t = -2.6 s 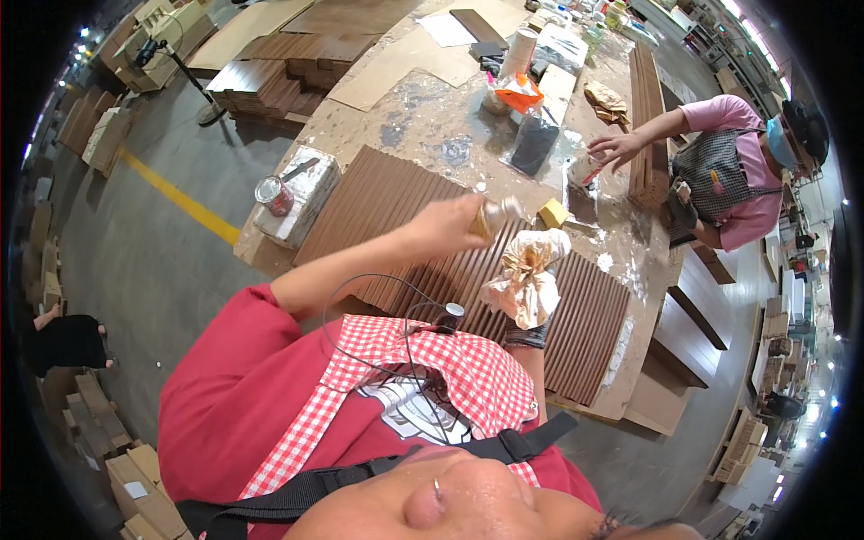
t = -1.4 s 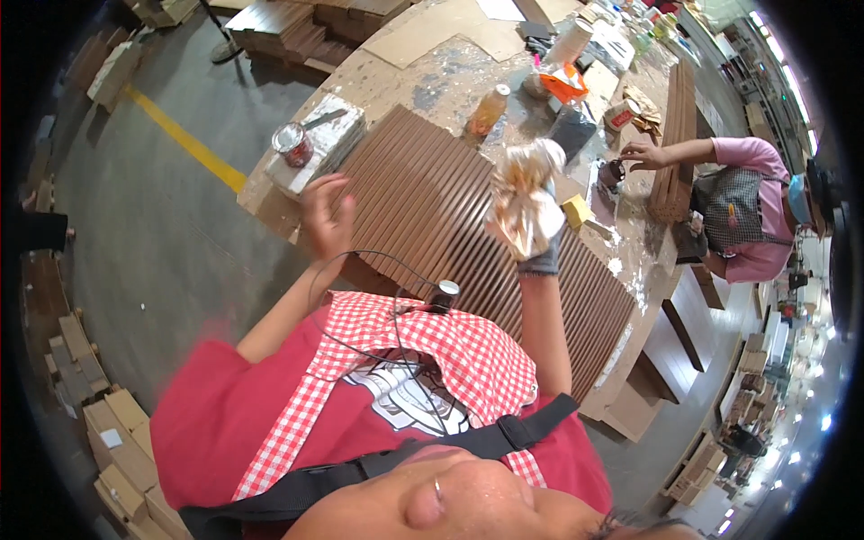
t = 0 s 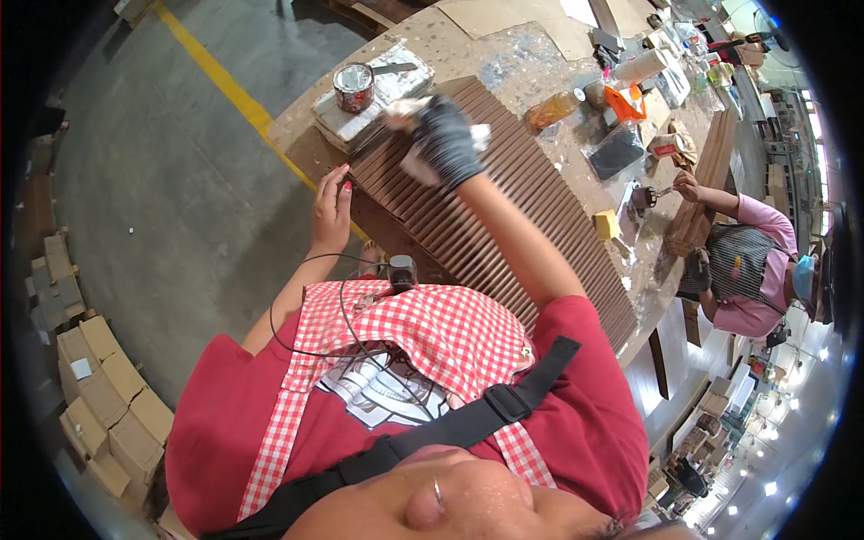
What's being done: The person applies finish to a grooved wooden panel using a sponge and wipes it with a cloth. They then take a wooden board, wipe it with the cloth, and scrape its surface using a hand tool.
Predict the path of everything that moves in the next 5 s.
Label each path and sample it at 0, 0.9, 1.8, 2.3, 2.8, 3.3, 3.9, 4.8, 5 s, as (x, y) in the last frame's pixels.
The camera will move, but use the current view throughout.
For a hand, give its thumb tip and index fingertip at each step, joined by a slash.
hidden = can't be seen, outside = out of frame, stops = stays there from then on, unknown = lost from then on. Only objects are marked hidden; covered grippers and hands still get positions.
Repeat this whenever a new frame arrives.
stained white cloth: (421, 140) (455, 107) (378, 175) (475, 100) (414, 155) (391, 168) (447, 119) (464, 140) (435, 163)
left hand: (347, 188)/(344, 170) (339, 181)/(340, 162) (343, 182)/(342, 166) (351, 180)/(348, 163) (361, 179)/(353, 157) (355, 187)/(345, 164) (355, 184)/(345, 162) (376, 181)/(368, 156) (381, 170)/(374, 152)
right hand: (407, 129)/(408, 115) (445, 89)/(450, 91) (382, 163)/(382, 143) (470, 90)/(487, 84) (419, 142)/(432, 127) (401, 158)/(406, 141) (447, 127)/(460, 103) (476, 117)/(487, 99) (450, 140)/(461, 117)

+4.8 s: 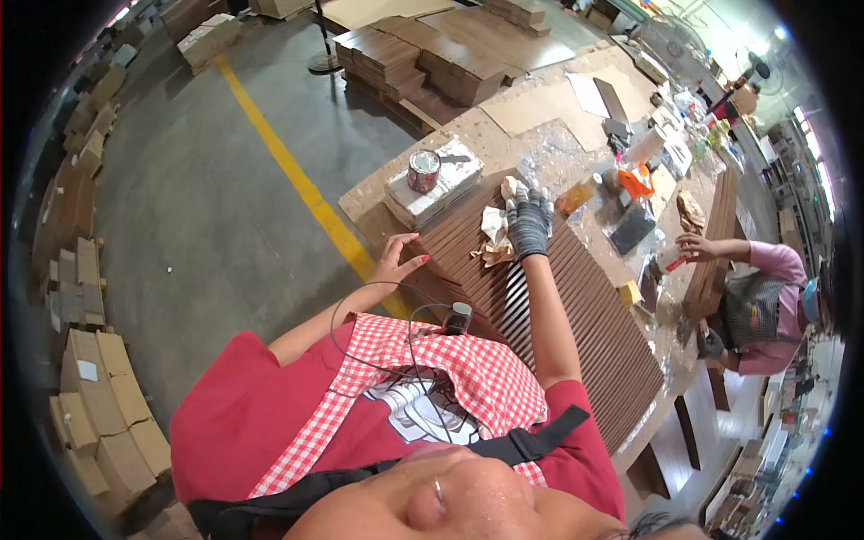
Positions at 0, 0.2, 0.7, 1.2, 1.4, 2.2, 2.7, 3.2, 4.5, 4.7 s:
stained white cloth: (499, 227) (475, 248) (461, 266) (482, 231) (454, 248) (421, 226) (490, 200) (418, 271) (470, 207) (468, 204)
left hand: (422, 260)/(415, 237) (427, 251)/(421, 234) (423, 249)/(416, 236) (414, 243)/(410, 230) (411, 238)/(404, 226) (384, 210)/(376, 198) (382, 216)/(373, 204) stops
right hand: (510, 206)/(519, 189) (488, 226)/(497, 206) (479, 251)/(477, 241) (496, 217)/(508, 197) (466, 239)/(474, 212) (440, 219)/(442, 193) (497, 187)/(503, 164) (428, 262)/(415, 232) (486, 192)/(490, 169) (485, 187)/(490, 166)

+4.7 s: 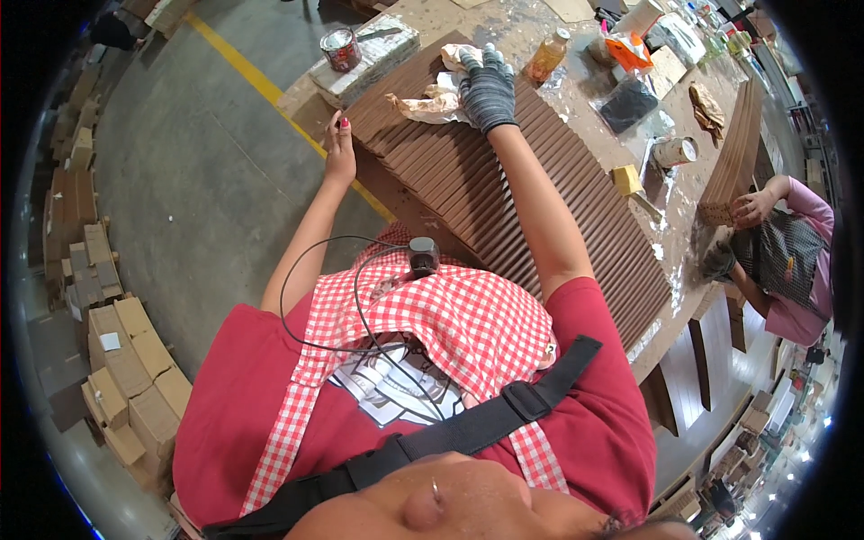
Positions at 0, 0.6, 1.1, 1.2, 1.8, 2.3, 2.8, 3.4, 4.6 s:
stained white cloth: (443, 94) (445, 98) (446, 95) (446, 94) (442, 95) (444, 97) (446, 96) (446, 96) (463, 85)
right hand: (460, 74)/(463, 52) (473, 80)/(470, 58) (471, 76)/(469, 54) (470, 75)/(470, 54) (467, 77)/(465, 54) (468, 78)/(467, 56) (468, 74)/(466, 56) (472, 80)/(467, 57) (482, 64)/(482, 44)

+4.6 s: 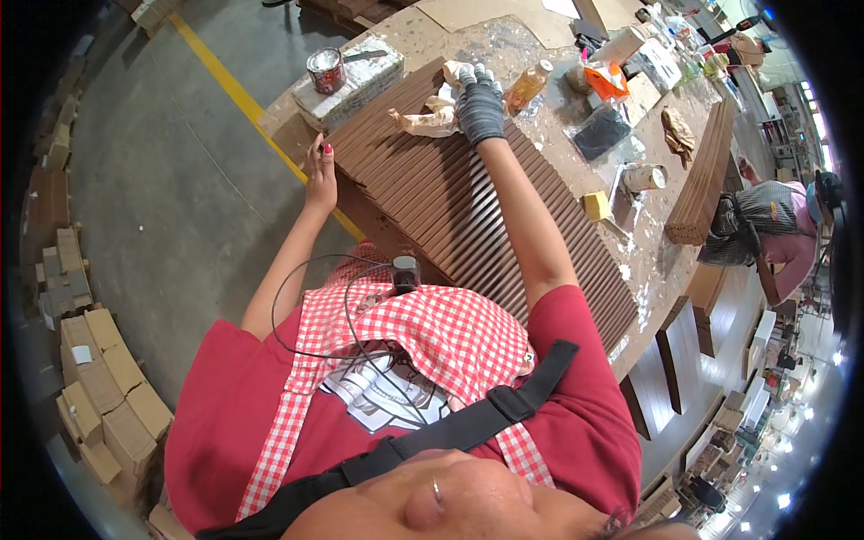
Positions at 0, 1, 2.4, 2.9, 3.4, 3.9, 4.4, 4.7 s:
stained white cloth: (440, 109) (398, 140) (359, 178) (440, 110) (385, 185) (444, 139) (451, 128) (451, 129)
left hand: (327, 149)/(319, 135) (321, 151)/(316, 137) (326, 165)/(319, 143) (347, 185)/(338, 167) (330, 206)/(338, 191) (348, 202)/(355, 178) (354, 189)/(355, 179) (350, 186)/(353, 183)
right hand: (460, 89)/(461, 69) (410, 143)/(413, 103) (378, 168)/(370, 140) (455, 107)/(460, 91) (389, 165)/(389, 157) (465, 128)/(466, 108) (472, 119)/(474, 98) (468, 117)/(473, 99)

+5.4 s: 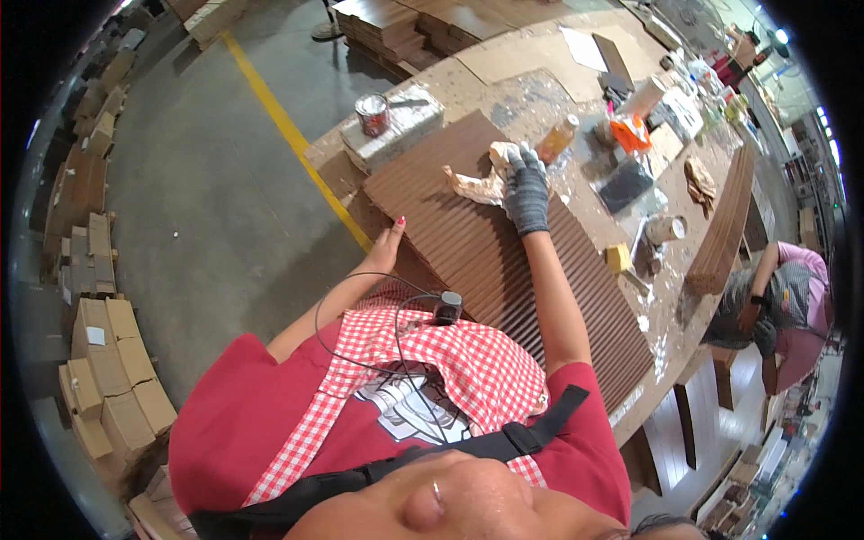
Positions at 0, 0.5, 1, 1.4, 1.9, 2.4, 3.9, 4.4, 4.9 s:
stained white cloth: (489, 181) (497, 172) (495, 170) (493, 170) (496, 171) (494, 170) (489, 195) (508, 185) (422, 253)
right hand: (508, 173)/(509, 154) (514, 163)/(518, 146) (518, 162)/(519, 145) (516, 162)/(518, 145) (519, 163)/(520, 145) (521, 163)/(521, 144) (505, 190)/(507, 169) (528, 183)/(529, 162) (435, 253)/(433, 227)

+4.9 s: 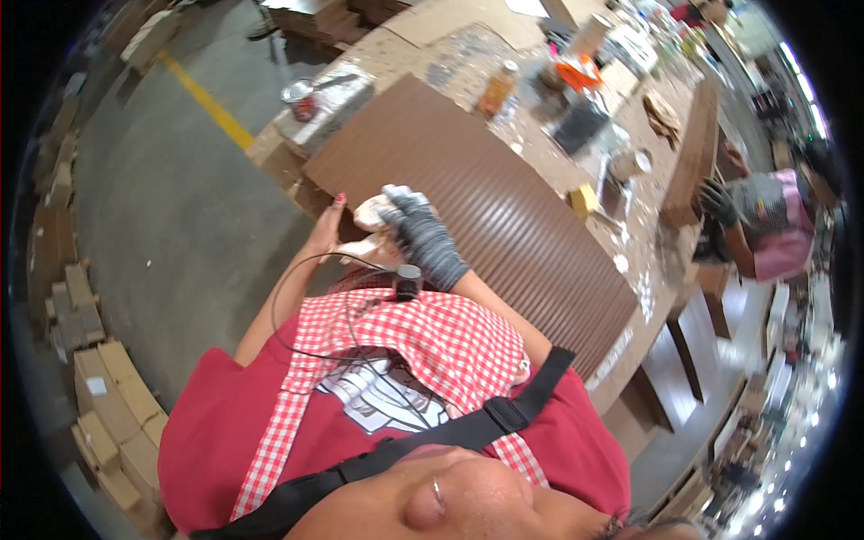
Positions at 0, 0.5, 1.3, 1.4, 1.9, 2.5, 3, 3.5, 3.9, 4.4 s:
stained white cloth: (377, 228) (453, 166) (415, 214) (431, 214) (422, 212) (421, 212) (452, 163) (464, 154) (393, 233) (472, 163)
left hand: (342, 196)/(351, 196) (338, 197)/(340, 198) (350, 143)/(355, 126) (359, 143)/(362, 124) (355, 143)/(358, 125) (353, 144)/(355, 126) (352, 144)/(356, 126) (345, 148)/(351, 130) (350, 142)/(356, 125) (352, 142)/(359, 125)
right hand: (390, 227)/(384, 201) (458, 171)/(465, 139) (430, 205)/(430, 182) (437, 205)/(435, 182) (433, 207)/(432, 181) (441, 200)/(436, 176) (460, 166)/(467, 139) (471, 151)/(471, 133) (398, 229)/(391, 209) (484, 158)/(485, 138)

